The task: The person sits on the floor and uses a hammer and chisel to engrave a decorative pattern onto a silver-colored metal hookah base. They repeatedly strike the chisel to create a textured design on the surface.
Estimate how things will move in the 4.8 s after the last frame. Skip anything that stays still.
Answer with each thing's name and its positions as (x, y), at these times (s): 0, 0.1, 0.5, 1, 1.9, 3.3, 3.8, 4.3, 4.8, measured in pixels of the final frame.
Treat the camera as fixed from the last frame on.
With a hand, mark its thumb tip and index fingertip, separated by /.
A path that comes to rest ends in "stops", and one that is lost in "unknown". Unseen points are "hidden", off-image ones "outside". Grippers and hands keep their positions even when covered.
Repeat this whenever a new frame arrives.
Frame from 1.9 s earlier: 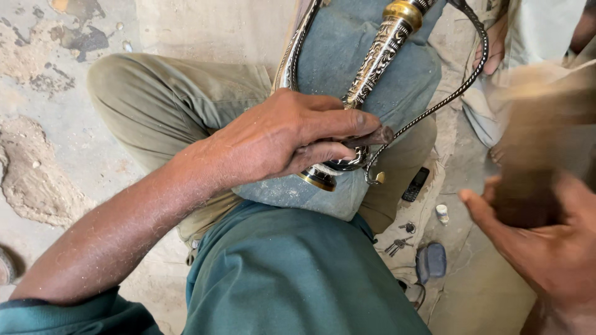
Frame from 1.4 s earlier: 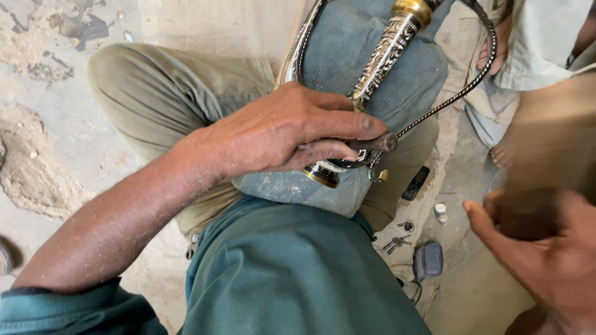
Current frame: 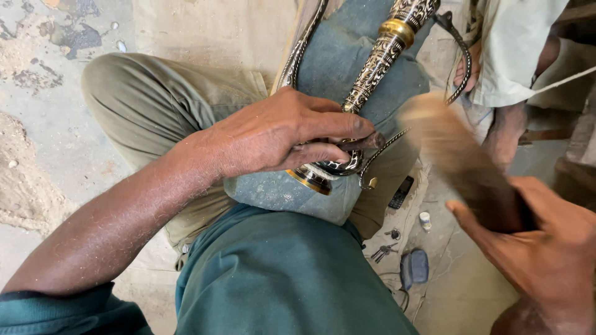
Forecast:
wooden mallet stick: (463, 166) (550, 215) (448, 174) (503, 205) (511, 155) (498, 205) (542, 136) (463, 159) (524, 152)
metal chisel: (360, 143) (364, 142) (358, 145) (366, 118) (375, 141) (383, 128) (383, 137) (392, 139) (394, 139)
left hand: (352, 161)/(377, 132) (350, 164)/(374, 136) (349, 160)/(372, 130) (353, 148)/(376, 106) (352, 162)/(379, 134) (364, 155)/(393, 117) (364, 159)/(392, 127) (372, 163)/(401, 132) (378, 161)/(407, 131)
right hand: (466, 215)/(494, 202) (476, 204)/(496, 205) (455, 217)/(479, 204) (416, 207)/(433, 201) (460, 191)/(485, 171) (410, 203)/(445, 195) (472, 183)/(494, 160) (466, 183)/(481, 171) (463, 182)/(481, 171)

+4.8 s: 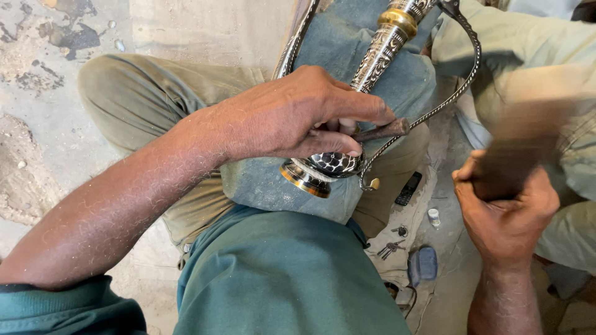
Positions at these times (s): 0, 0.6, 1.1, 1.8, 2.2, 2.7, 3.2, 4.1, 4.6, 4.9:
wooden mallet stick: (523, 138) (519, 143) (535, 153) (527, 158) (475, 134) (455, 153) (495, 207) (435, 108) (493, 222) (496, 191)
metal chisel: (382, 131) (381, 138) (380, 135) (380, 134) (374, 134) (367, 139) (322, 87) (329, 103) (355, 79) (375, 98)
engraved metal ewer (hookah base): (363, 81) (363, 81) (363, 81) (363, 81) (363, 81) (363, 81) (363, 81) (363, 81) (377, 84) (382, 73)
left hand: (367, 155)/(395, 122) (357, 159)/(386, 126) (362, 158)/(388, 122) (362, 157)/(389, 121) (357, 159)/(384, 124) (348, 158)/(377, 127) (327, 126)/(305, 101) (330, 129)/(336, 93) (351, 119)/(360, 68) (358, 131)/(386, 84)
right hand: (462, 172)/(479, 160) (465, 174)/(486, 160) (468, 180)/(486, 162) (466, 176)/(490, 159) (463, 178)/(481, 158) (455, 185)/(475, 181) (418, 196)/(446, 189) (467, 146)/(462, 104) (407, 202)/(456, 194) (409, 195)/(451, 174)

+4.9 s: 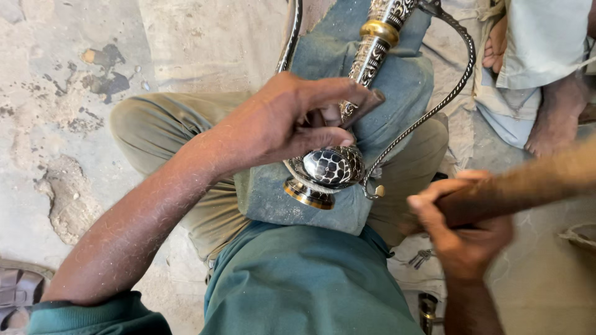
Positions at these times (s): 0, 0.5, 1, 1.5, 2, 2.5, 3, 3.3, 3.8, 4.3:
wooden mallet stick: (512, 191) (465, 120) (477, 111) (523, 128) (455, 143) (451, 166) (389, 215) stops
metal chisel: (363, 109) (368, 109) (366, 115) (372, 117) (372, 119) (258, 72) (261, 68) (279, 61) hidden hidden
engraved metal ewer (hookah base): (361, 79) (361, 79) (361, 79) (361, 79) (361, 79) (361, 79) (355, 87) (352, 80) (306, 133) (277, 113)
left hand: (351, 142)/(373, 94) (361, 141)/(379, 94) (360, 146)/(381, 101) (356, 150)/(382, 105) (352, 149)/(379, 107) (281, 111)/(275, 80) (278, 75)/(271, 67) (298, 59)/(284, 59) (361, 101)/(358, 92) (329, 78)/(330, 75)
right hand: (421, 198)/(463, 174) (485, 173)/(488, 146) (467, 188)/(470, 170) (472, 193)/(476, 192) (475, 191)/(482, 164) (408, 191)/(429, 169) (416, 176)/(433, 144) (426, 111)/(434, 87) (309, 246)/(292, 221) (279, 241)/(271, 199)

